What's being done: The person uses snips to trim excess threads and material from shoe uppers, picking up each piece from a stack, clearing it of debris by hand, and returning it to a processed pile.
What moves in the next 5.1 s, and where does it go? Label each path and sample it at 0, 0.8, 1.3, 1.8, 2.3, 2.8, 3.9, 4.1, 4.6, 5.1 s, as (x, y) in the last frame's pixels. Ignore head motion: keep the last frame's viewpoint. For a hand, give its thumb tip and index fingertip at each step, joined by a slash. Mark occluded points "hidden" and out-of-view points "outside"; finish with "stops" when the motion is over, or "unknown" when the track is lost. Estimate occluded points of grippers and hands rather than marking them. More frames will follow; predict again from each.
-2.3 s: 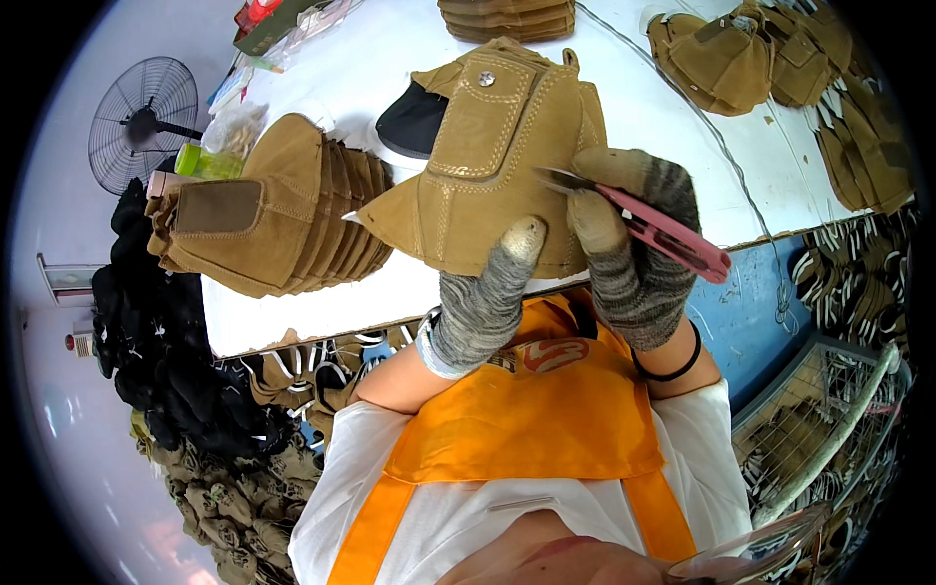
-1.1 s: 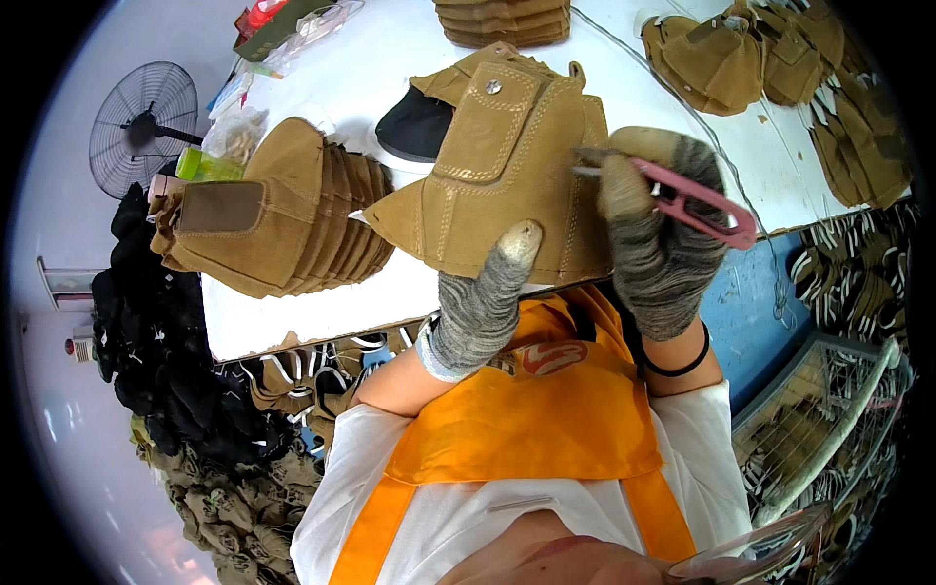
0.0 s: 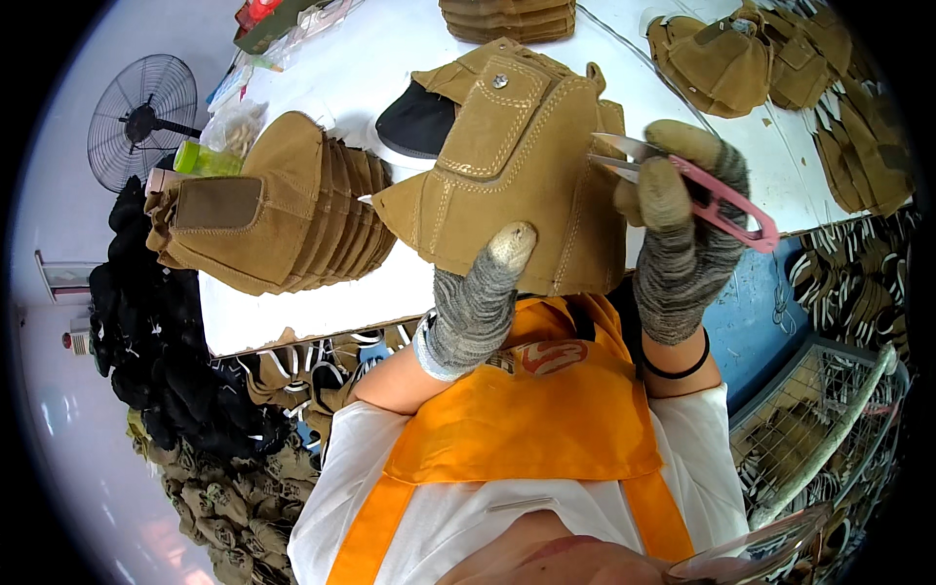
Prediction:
pink thread snips: (687, 183) (659, 188) (654, 181) (649, 191) (644, 191) (634, 206) (653, 207) (662, 181) (616, 242) (690, 147)
tan suede shoe upper: (512, 178) (506, 180) (504, 179) (502, 178) (497, 180) (497, 179) (504, 187) (502, 188) (494, 188) (481, 167)
right hand: (654, 173)/(662, 126) (617, 195)/(620, 156) (605, 189)/(608, 161) (593, 198)/(605, 158) (595, 198)/(596, 167) (572, 214)/(590, 171) (607, 210)/(623, 155) (615, 187)/(636, 147) (571, 231)/(590, 164) (674, 129)/(651, 126)

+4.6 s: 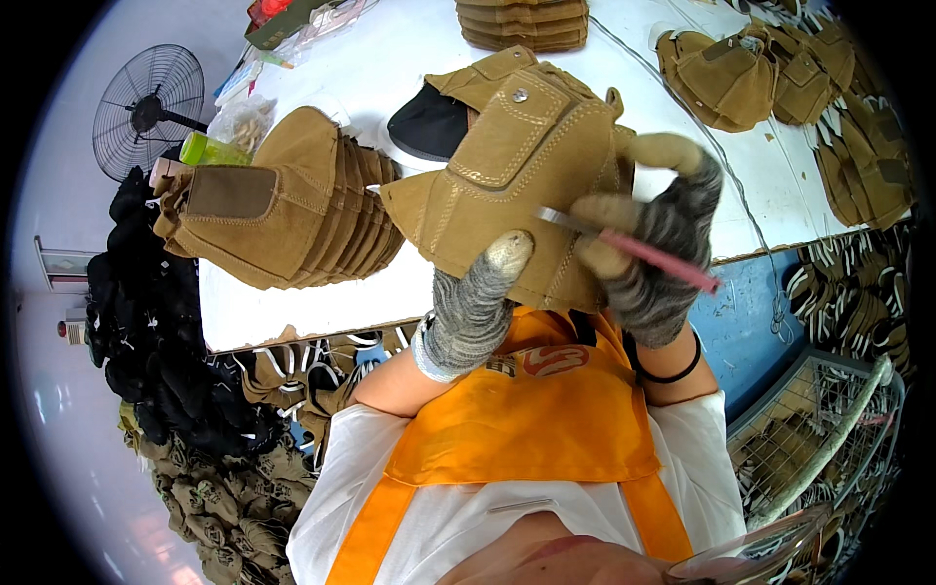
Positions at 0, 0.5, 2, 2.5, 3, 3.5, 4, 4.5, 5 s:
pink thread snips: (632, 247) (697, 160) hidden hidden hidden hidden hidden hidden hidden
tan suede shoe upper: (515, 192) (501, 171) (508, 182) (519, 179) (528, 183) (504, 171) (491, 160) (515, 200) (512, 180)
left hand: (511, 250)/(510, 179) (493, 242)/(493, 190) (512, 239)/(535, 160) (499, 228)/(516, 157) (447, 194)/(509, 156) (441, 185)/(497, 159) (430, 178)/(476, 145) (432, 226)/(479, 166) (426, 227)/(456, 151)
right hand: (590, 235)/(609, 173) (683, 143)/(661, 139) (671, 199)/(636, 192) (665, 187)/(629, 198) (681, 179)/(647, 173) (653, 161)/(625, 162) (656, 139)/(615, 161) (621, 177)/(579, 149) (632, 156)/(602, 123)

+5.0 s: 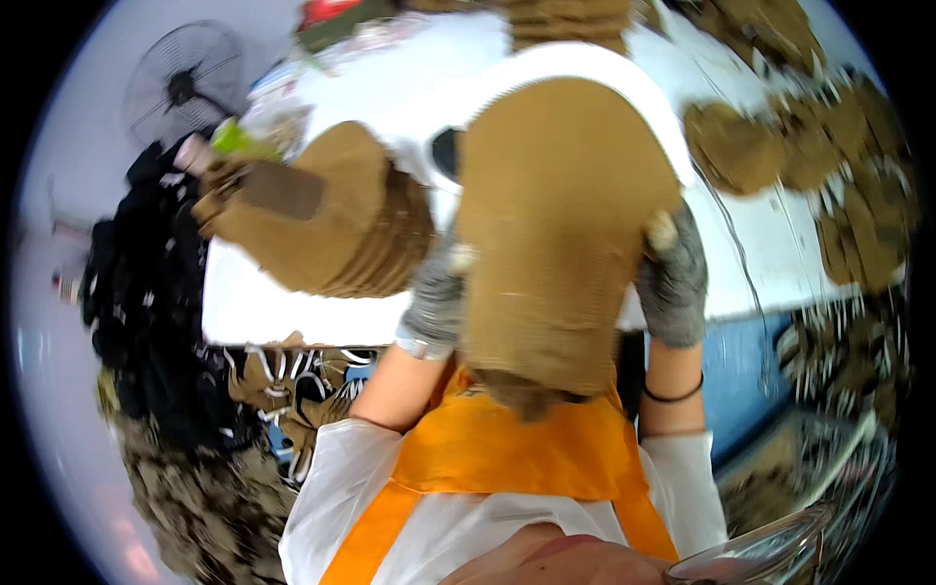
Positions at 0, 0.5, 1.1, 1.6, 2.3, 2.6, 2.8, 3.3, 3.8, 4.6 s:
tan suede shoe upper: (556, 227) (217, 187) (270, 154) (255, 188) (250, 192) (259, 172) (257, 183) (273, 159) stops
tan suede shoe upper: (446, 154) (446, 154) (446, 154) (446, 154) (446, 154) (446, 154) (446, 154) (527, 145) (528, 165) (501, 147)
stack of tan shoe uppers: (344, 219) (344, 219) (344, 219) (344, 219) (343, 246) (341, 231) (325, 223) (353, 199) (338, 186) (338, 186)
left hand: (475, 256)/(504, 190) (139, 234)/(150, 181) (251, 199)/(263, 189) (208, 205)/(170, 182) (303, 210)/(225, 170) (290, 193)/(212, 169) (262, 221)/(181, 197) (304, 190)/(195, 178) (487, 248)/(461, 185) (505, 206)/(500, 142)
right hand: (661, 221)/(637, 187) (319, 60)/(323, 68) (350, 115)/(353, 128) (318, 52)/(343, 49) (258, 196)/(265, 152) (273, 181)/(271, 134) (318, 241)/(316, 160) (534, 157)/(584, 115) (564, 188)/(612, 126) (649, 170)/(594, 177)

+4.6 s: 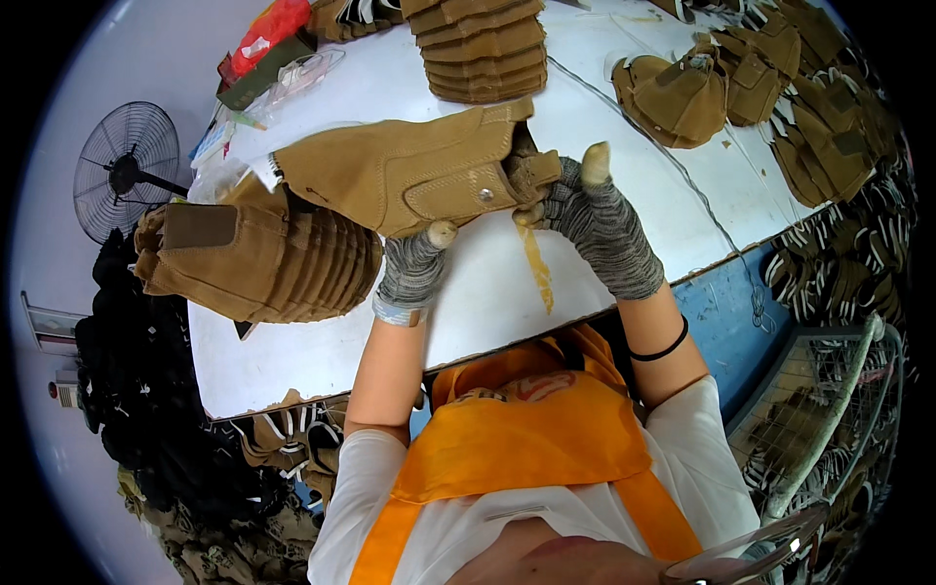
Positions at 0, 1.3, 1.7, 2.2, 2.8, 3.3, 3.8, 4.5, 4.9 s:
tan suede shoe upper: (424, 173) (463, 181) (442, 175) (436, 159) (452, 166) (453, 165) (422, 200) (421, 228) (450, 215)
left hand: (445, 230)/(425, 164) (452, 229)/(479, 173) (417, 210)/(457, 152) (349, 199)/(423, 146) (391, 189)/(436, 166) (428, 184)/(448, 158) (509, 235)/(484, 163) (491, 240)/(481, 188) (455, 204)/(448, 174)
right hand: (578, 149)/(526, 172) (564, 149)/(536, 141) (624, 122)/(557, 117) (535, 174)/(517, 159) (561, 152)/(517, 157) (494, 213)/(490, 182) (480, 239)/(484, 192) (513, 204)/(478, 192) (557, 156)/(513, 157)

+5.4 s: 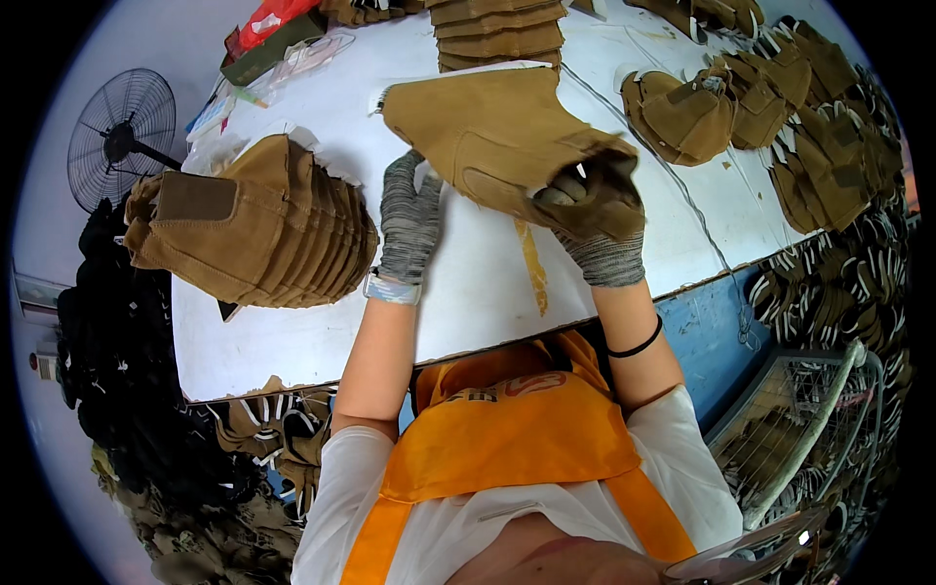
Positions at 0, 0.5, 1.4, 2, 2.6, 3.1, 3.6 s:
tan suede shoe upper: (505, 146) (460, 178) (453, 185) (538, 165) (493, 262) stops
left hand: (440, 173)/(418, 155) (385, 170)/(443, 139) (387, 179)/(440, 140) (405, 168)/(415, 153) (520, 282)/(503, 201) (527, 290)/(529, 204) (494, 200)/(492, 158)
right hand: (582, 172)/(567, 152) (557, 180)/(552, 137) (566, 178)/(534, 157) (629, 149)/(596, 135) (583, 189)/(577, 176) (541, 299)/(547, 198) (535, 297)/(549, 201)

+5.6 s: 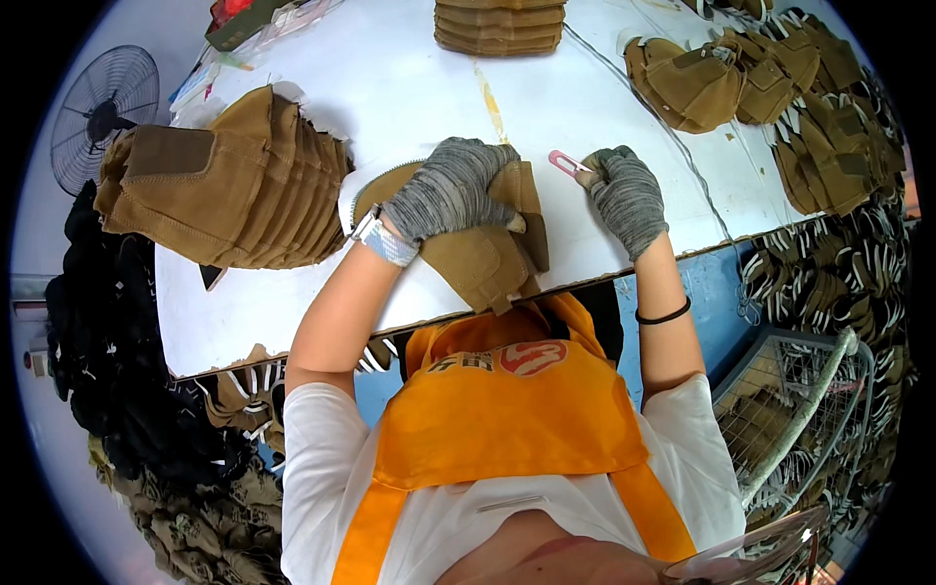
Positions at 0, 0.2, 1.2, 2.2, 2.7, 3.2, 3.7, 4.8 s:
pink thread snips: (573, 167) (594, 144) (645, 194) (647, 187) (655, 187) (623, 196) (576, 225) (600, 212)
tan suede shoe upper: (471, 238) (478, 233) (532, 237) (551, 259) (558, 268) (512, 237) (518, 263) (512, 260)
left hand: (514, 222)/(508, 169) (517, 201)/(511, 169) (579, 208)/(568, 174) (580, 237)/(578, 186) (572, 249)/(575, 188) (556, 177)/(537, 160) (559, 173)/(555, 178) (536, 176)/(540, 180)
right hand: (584, 173)/(593, 166) (605, 155)/(606, 155) (620, 182)/(615, 158) (588, 196)/(583, 173) (601, 205)/(592, 174) (629, 211)/(608, 153) (582, 241)/(583, 186) (595, 226)/(590, 181)

